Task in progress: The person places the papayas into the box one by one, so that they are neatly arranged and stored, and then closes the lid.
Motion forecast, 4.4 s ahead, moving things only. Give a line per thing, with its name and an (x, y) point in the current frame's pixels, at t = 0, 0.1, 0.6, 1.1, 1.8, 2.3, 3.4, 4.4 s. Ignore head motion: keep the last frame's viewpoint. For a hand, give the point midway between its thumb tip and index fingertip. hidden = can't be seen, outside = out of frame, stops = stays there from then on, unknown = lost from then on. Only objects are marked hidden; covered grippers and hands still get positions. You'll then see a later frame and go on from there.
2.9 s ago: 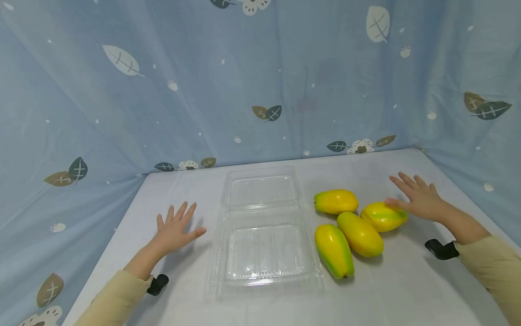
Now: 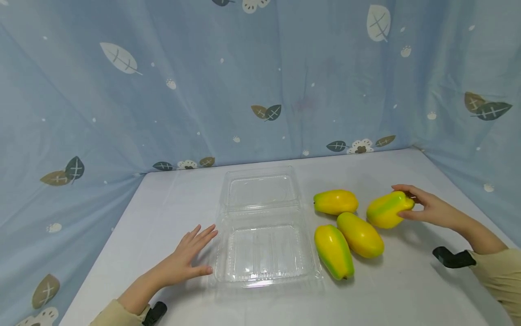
yellow-green papaya: (389, 210) (389, 209) (380, 211) (376, 211) (378, 205) (381, 200) (379, 192) (362, 175)
right hand: (396, 202) (396, 201) (383, 204) (379, 206) (381, 199) (384, 192) (380, 184) (362, 167)

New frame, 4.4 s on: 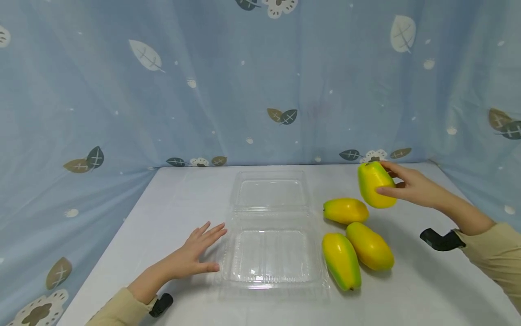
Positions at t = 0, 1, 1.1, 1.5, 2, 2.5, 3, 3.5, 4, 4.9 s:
yellow-green papaya: (377, 185) (335, 181) (331, 181) (310, 187) (287, 197) (273, 205) (262, 212) (254, 220) (249, 226) (249, 230)
right hand: (378, 176) (332, 173) (326, 173) (304, 180) (279, 192) (264, 201) (253, 209) (244, 218) (239, 225) (240, 229)

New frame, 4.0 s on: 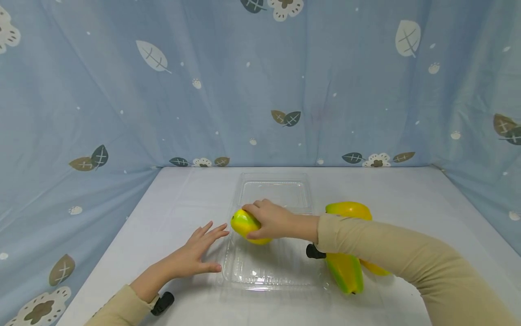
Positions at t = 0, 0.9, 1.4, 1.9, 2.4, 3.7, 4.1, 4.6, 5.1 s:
right hand: (241, 226) (242, 229) (244, 221) (271, 194) (316, 190) (350, 211) (354, 211) stops

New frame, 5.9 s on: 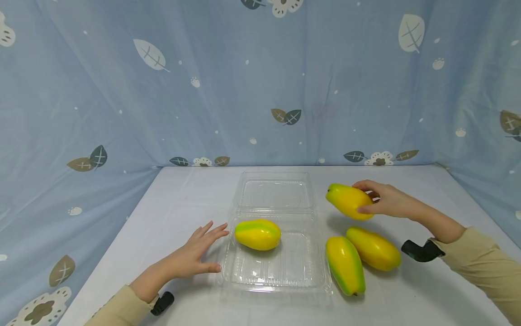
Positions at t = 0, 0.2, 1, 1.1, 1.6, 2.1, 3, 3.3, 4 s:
yellow-green papaya: (350, 201) (345, 200) (319, 200) (316, 200) (299, 209) (283, 224) (254, 251) (250, 263) (246, 265)
right hand: (354, 200) (350, 198) (325, 200) (322, 201) (304, 208) (287, 223) (257, 253) (253, 264) (250, 266)

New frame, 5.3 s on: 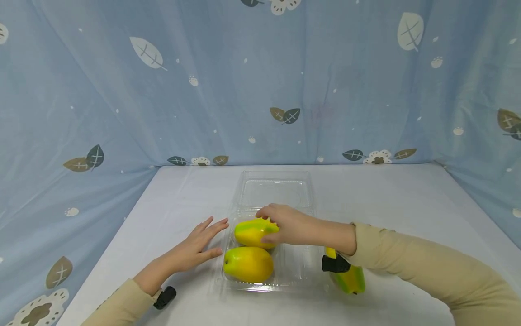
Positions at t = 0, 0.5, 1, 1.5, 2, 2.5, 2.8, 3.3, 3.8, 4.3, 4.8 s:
yellow-green papaya: (364, 240) (364, 240) (364, 240) (364, 240) (364, 240) (378, 244) (382, 248) (384, 250) (380, 232) (369, 219) (344, 211)
right hand: (257, 233) (283, 217) (314, 222) (345, 222) (357, 233) (370, 239) (377, 242) (379, 245) (375, 229) (362, 216) (338, 211)

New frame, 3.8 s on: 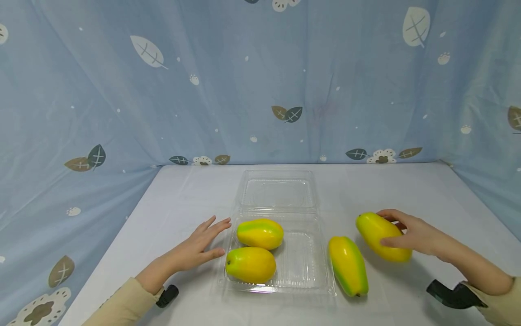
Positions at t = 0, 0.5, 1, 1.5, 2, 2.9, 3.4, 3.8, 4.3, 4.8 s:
yellow-green papaya: (383, 237) (371, 224) (345, 216) (317, 217) (301, 220) (296, 227) (296, 227) (298, 230) stops
right hand: (379, 230) (365, 217) (341, 212) (313, 215) (296, 220) (292, 227) (293, 228) (295, 229) (289, 227) (288, 227)

